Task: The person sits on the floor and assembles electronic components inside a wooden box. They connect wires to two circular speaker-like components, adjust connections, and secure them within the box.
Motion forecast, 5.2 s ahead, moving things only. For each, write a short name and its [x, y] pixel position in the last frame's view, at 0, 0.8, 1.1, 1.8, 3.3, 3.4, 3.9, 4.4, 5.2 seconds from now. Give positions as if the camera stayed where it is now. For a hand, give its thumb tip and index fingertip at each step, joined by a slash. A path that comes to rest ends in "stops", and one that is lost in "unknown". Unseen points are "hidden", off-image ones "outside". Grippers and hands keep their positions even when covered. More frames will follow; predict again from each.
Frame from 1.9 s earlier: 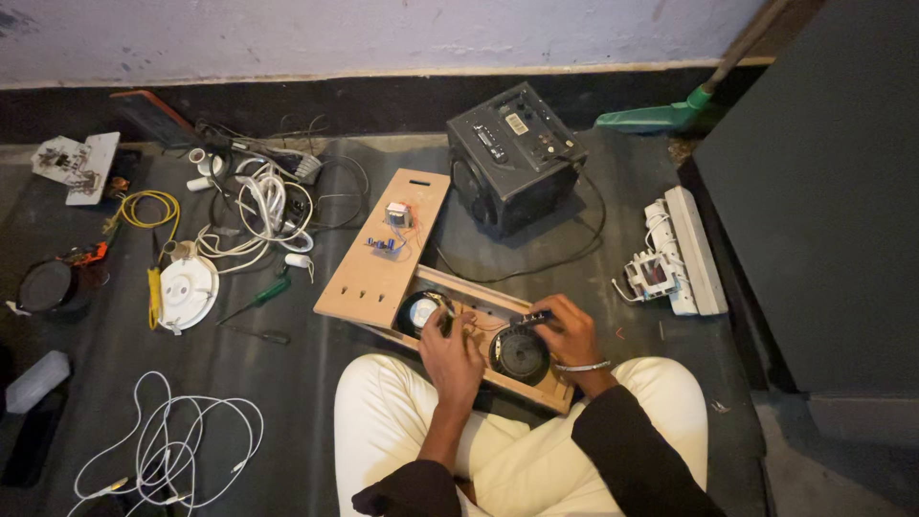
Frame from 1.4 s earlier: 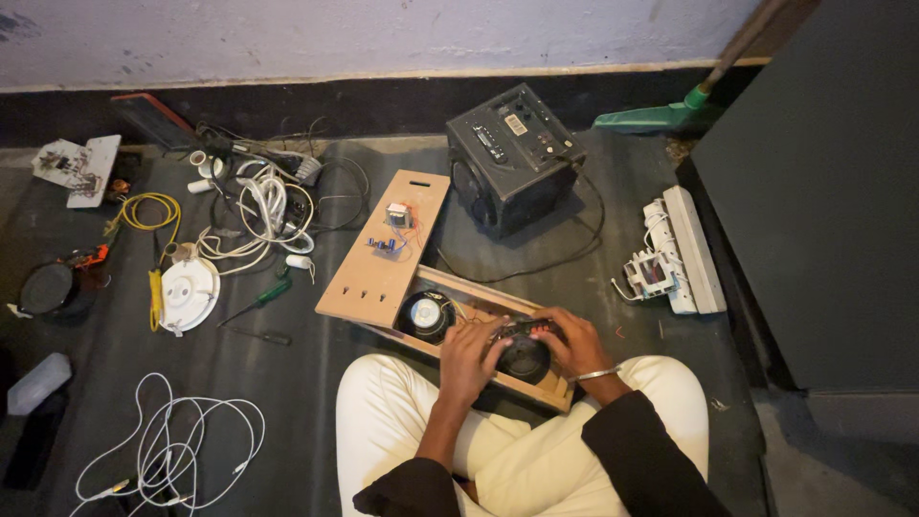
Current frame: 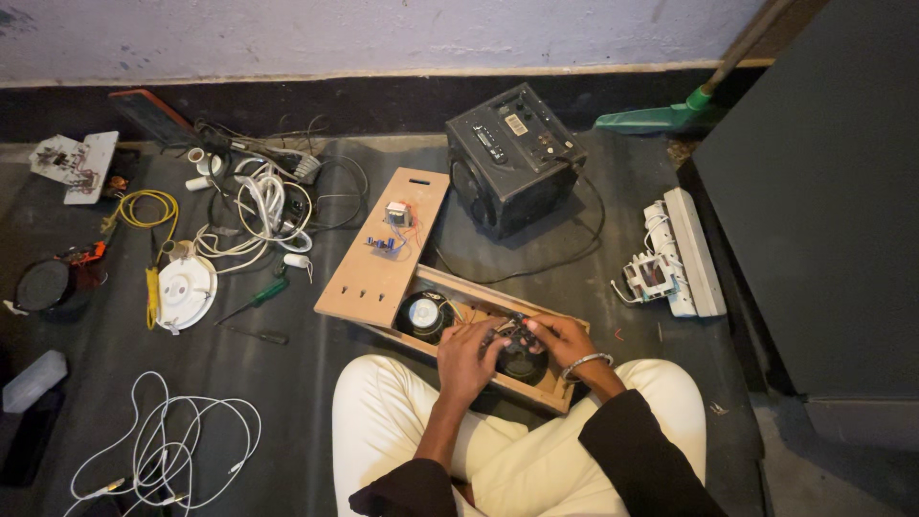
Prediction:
black and red speaker terminal strip with wires: [514, 329] [518, 328] [518, 318] [551, 300] [578, 282] [576, 282] [548, 307] [489, 310] [489, 310]
left hand: [507, 338]/[500, 319] [505, 340]/[498, 319] [508, 342]/[499, 313] [492, 335]/[495, 321] [473, 326]/[460, 304] [473, 327]/[467, 308] [463, 318]/[462, 307] [458, 315]/[455, 311] [516, 352]/[515, 342]
right hand: [531, 325]/[521, 327] [521, 347]/[518, 323] [525, 330]/[523, 308] [552, 313]/[553, 299] [582, 291]/[574, 276] [582, 292]/[572, 276] [550, 317]/[546, 298] [520, 347]/[515, 315] [518, 350]/[510, 320]

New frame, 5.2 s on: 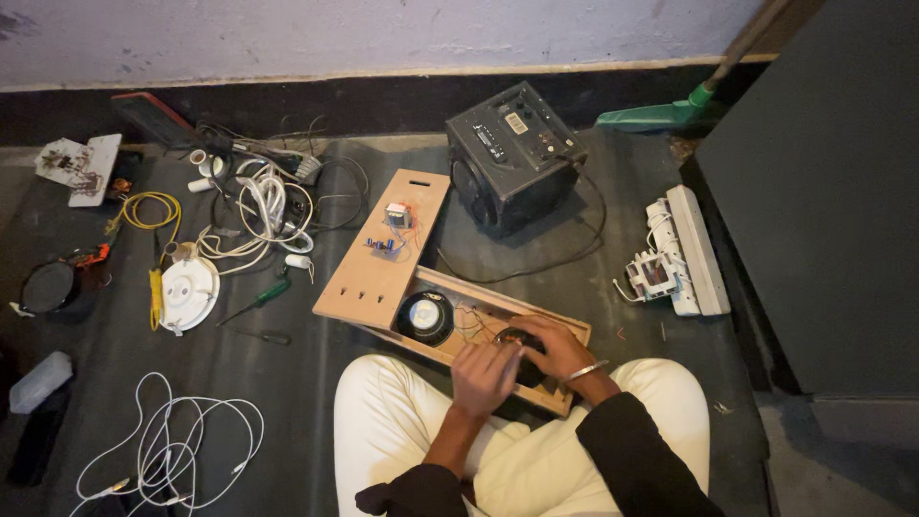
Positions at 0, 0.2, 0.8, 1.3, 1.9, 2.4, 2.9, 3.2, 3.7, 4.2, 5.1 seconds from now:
black and red speaker terminal strip with wires: [487, 309] [487, 309] hidden hidden [498, 325] [514, 317] [508, 316] [510, 315] [479, 312] [479, 312] [486, 317]
left hand: [516, 352]/[514, 342] [512, 369]/[520, 346] [527, 379]/[534, 354] [520, 358]/[526, 344] [482, 336]/[479, 310] [472, 323]/[472, 317] [470, 322]/[468, 319] [486, 334]/[487, 325] [468, 329]/[457, 333] [507, 349]/[518, 326] [498, 325]/[498, 327]
right hand: [518, 350]/[510, 320] [526, 356]/[512, 314] [525, 351]/[517, 320] [535, 307]/[511, 310] [527, 324]/[516, 314] [532, 318]/[521, 307] [530, 319]/[516, 312] [518, 333]/[518, 299] [527, 323]/[537, 286] [521, 344]/[519, 300] [517, 342]/[513, 306]

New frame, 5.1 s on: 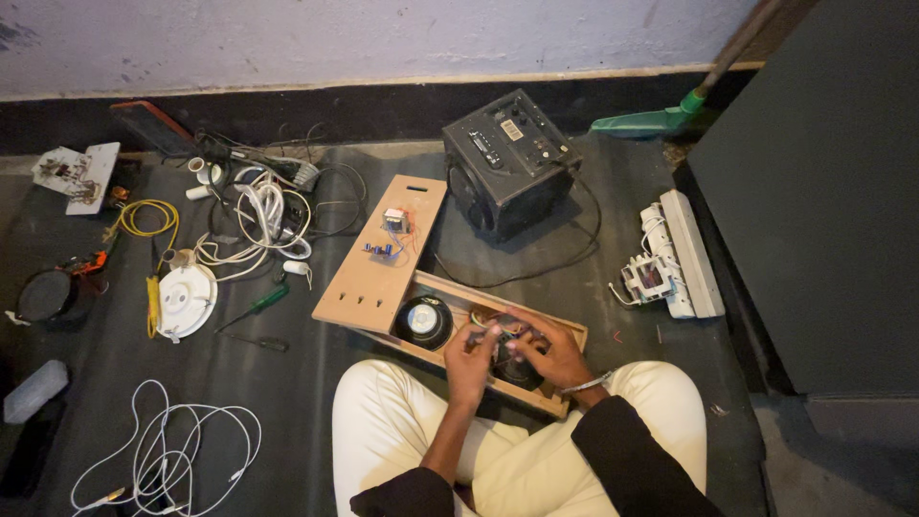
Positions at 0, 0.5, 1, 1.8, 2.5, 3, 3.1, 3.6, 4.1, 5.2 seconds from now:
black and red speaker terminal strip with wires: [482, 322] [487, 314] [466, 311] [466, 318] [466, 310] [474, 308] [476, 308] [482, 308] [479, 312] [453, 304]
left hand: [495, 330]/[494, 331] [493, 334]/[474, 322] [467, 324]/[458, 314] [466, 332]/[443, 315] [458, 320]/[440, 306] [462, 322]/[457, 304] [461, 318]/[461, 302] [469, 320]/[466, 303] [466, 319]/[474, 303] [447, 319]/[448, 300]
right hand: [514, 346]/[510, 310] [526, 332]/[528, 291] [524, 330]/[519, 299] [520, 332]/[526, 308] [509, 345]/[534, 289] [510, 350]/[543, 286] [508, 347]/[544, 283] [522, 325]/[545, 277] [517, 338]/[535, 285] [524, 319]/[515, 308]

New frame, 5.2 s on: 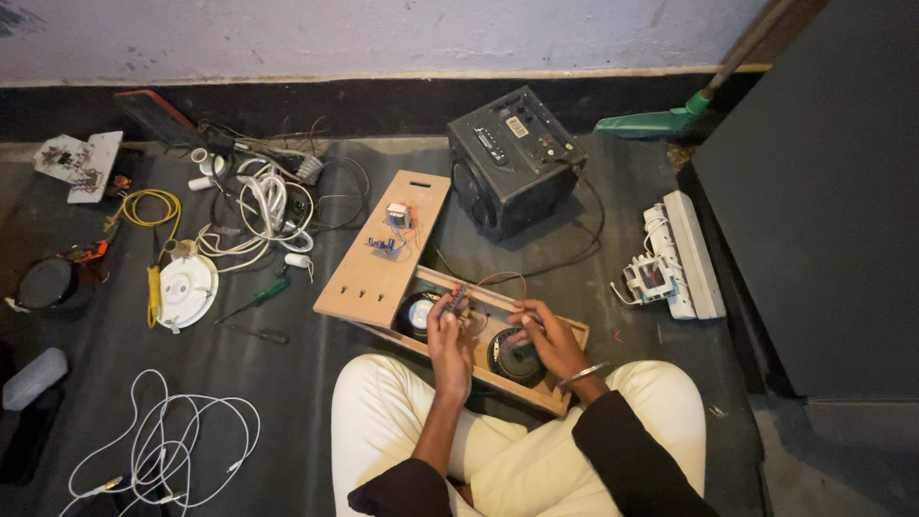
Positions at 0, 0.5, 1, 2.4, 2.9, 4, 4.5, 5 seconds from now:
black and red speaker terminal strip with wires: [455, 302] [456, 298] [456, 301] [435, 307] [438, 304] [463, 305] [466, 303] [476, 307]
left hand: [449, 316]/[450, 297] [451, 315]/[446, 297] [449, 315]/[450, 295] [417, 320]/[431, 304] [427, 316]/[435, 303] [489, 329]/[441, 290] [482, 329]/[462, 289] [483, 339]/[471, 294]
right hand: [525, 318]/[516, 306] [524, 322]/[514, 306] [534, 326]/[517, 309] [520, 340]/[506, 328] [528, 326]/[517, 315] [515, 336]/[514, 324] [508, 332]/[498, 330] [493, 355]/[486, 322]

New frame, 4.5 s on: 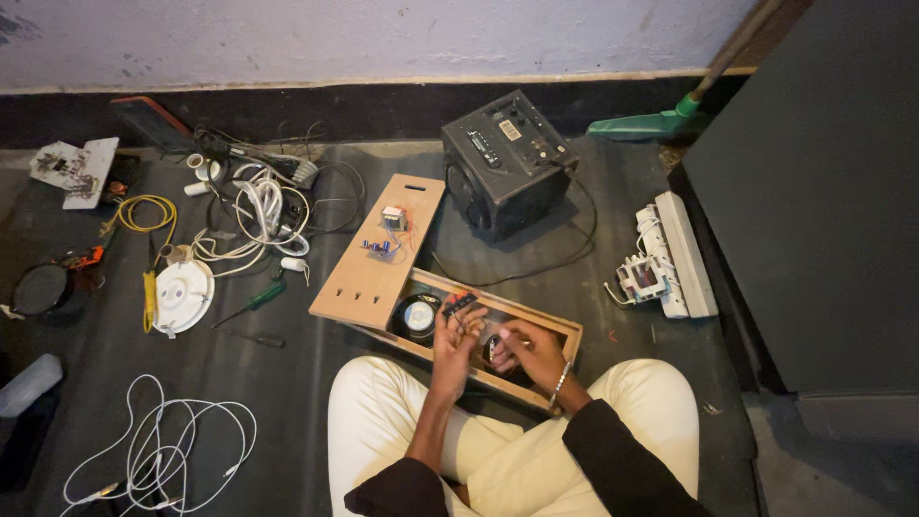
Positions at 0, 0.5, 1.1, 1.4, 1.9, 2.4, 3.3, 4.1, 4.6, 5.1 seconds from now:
black and red speaker terminal strip with wires: [461, 304] [470, 309] [478, 317] [475, 317] [466, 313] [468, 312] [470, 320] [463, 320] stops
left hand: [477, 330]/[456, 291] [478, 340]/[466, 296] [470, 324]/[473, 309] [470, 324]/[472, 305] [459, 318]/[462, 305] [466, 320]/[467, 307] [484, 327]/[469, 313] [476, 322]/[458, 316] [494, 334]/[463, 311] [491, 332]/[455, 308]
right hand: [503, 333]/[493, 331] [488, 356]/[481, 324] [498, 337]/[496, 336] [501, 336]/[498, 333] [503, 334]/[498, 325] [496, 340]/[494, 336] [497, 342]/[495, 338] [497, 340]/[504, 332] [503, 333]/[498, 324] [504, 332]/[500, 327]

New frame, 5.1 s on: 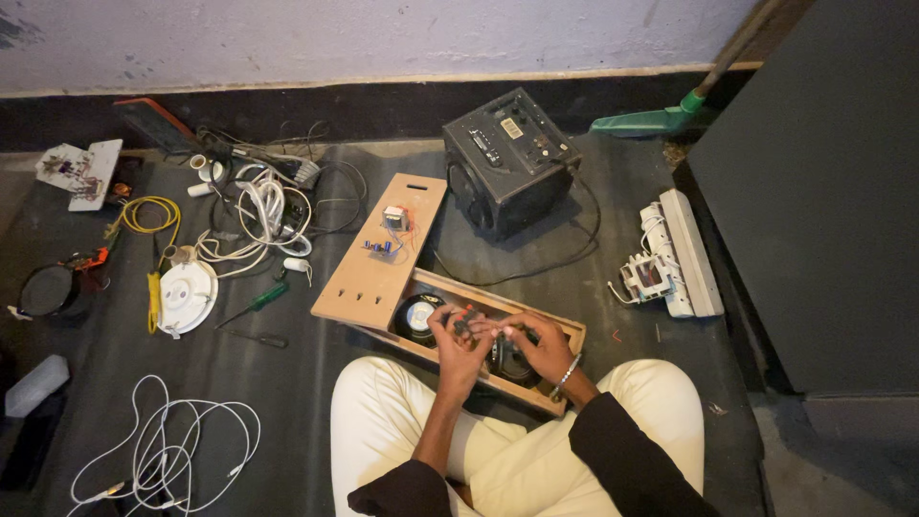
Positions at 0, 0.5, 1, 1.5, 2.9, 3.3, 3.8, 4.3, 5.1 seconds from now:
black and red speaker terminal strip with wires: [462, 320] [464, 319] [466, 322] [464, 326] [465, 323] [464, 329] [470, 326] [469, 317] [487, 337]
left hand: [493, 332]/[457, 307] [490, 332]/[453, 304] [489, 335]/[449, 303] [489, 330]/[444, 301] [478, 318]/[474, 302] [480, 323]/[477, 302] [482, 322]/[482, 307] [452, 316]/[458, 295] [441, 321]/[438, 308]

